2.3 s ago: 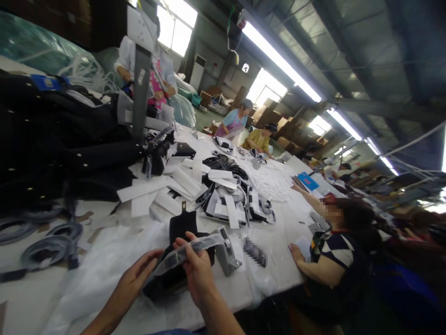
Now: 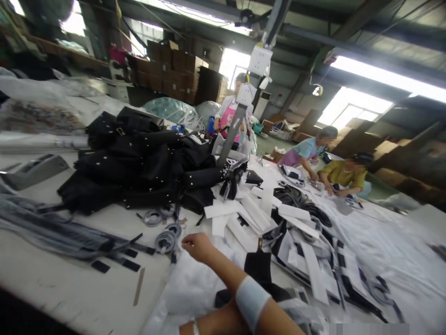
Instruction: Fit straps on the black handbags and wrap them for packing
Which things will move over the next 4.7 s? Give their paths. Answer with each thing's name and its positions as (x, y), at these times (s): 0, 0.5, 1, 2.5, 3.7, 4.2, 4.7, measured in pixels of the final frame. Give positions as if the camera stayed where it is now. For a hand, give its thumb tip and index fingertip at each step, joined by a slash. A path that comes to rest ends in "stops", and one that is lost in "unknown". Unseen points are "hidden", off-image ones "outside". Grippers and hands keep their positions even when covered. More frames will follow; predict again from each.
plastic-sleeved bag strap: hidden hidden (273, 305) (285, 302) hidden hidden (263, 323)
small brown cardboard strip: hidden hidden hidden hidden hidden (156, 220) (264, 269)
right hand: (180, 244)/(181, 243) (163, 231)/(166, 227) (276, 297)/(270, 285) (283, 318)/(271, 306) (150, 245)/(152, 238) (148, 229)/(152, 226) (264, 279)/(258, 288)

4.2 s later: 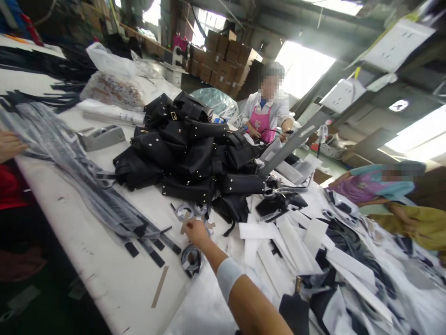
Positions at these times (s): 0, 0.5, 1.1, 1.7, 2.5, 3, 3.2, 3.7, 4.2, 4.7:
small brown cardboard strip: (188, 220) outside hidden hidden outside hidden hidden hidden hidden hidden
right hand: (180, 228)/(183, 225) outside outside outside outside outside outside outside outside outside

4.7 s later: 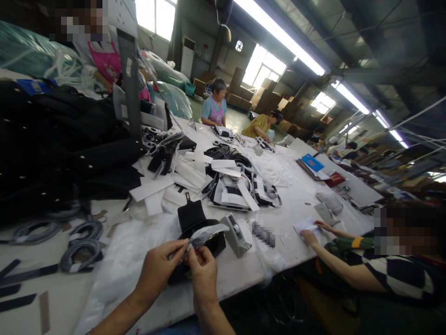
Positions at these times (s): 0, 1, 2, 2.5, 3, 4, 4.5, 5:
right hand: (190, 247)/(189, 250) (195, 244)/(191, 242) (244, 236)/(244, 235) (252, 242)/(251, 243) (252, 247)/(250, 247) (201, 246)/(209, 250) (201, 249)/(201, 245) (199, 249)/(198, 243)

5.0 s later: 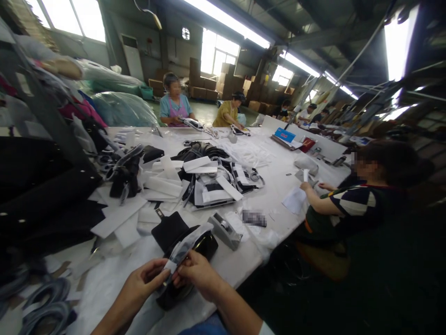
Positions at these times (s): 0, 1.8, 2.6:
plastic-sleeved bag strap: (185, 246) (184, 244) (169, 241)
left hand: (171, 269)/(173, 264) (170, 267)/(169, 262) (164, 257)/(158, 242)
right hand: (174, 271)/(175, 263) (173, 264)/(176, 262) (204, 234)/(205, 224)

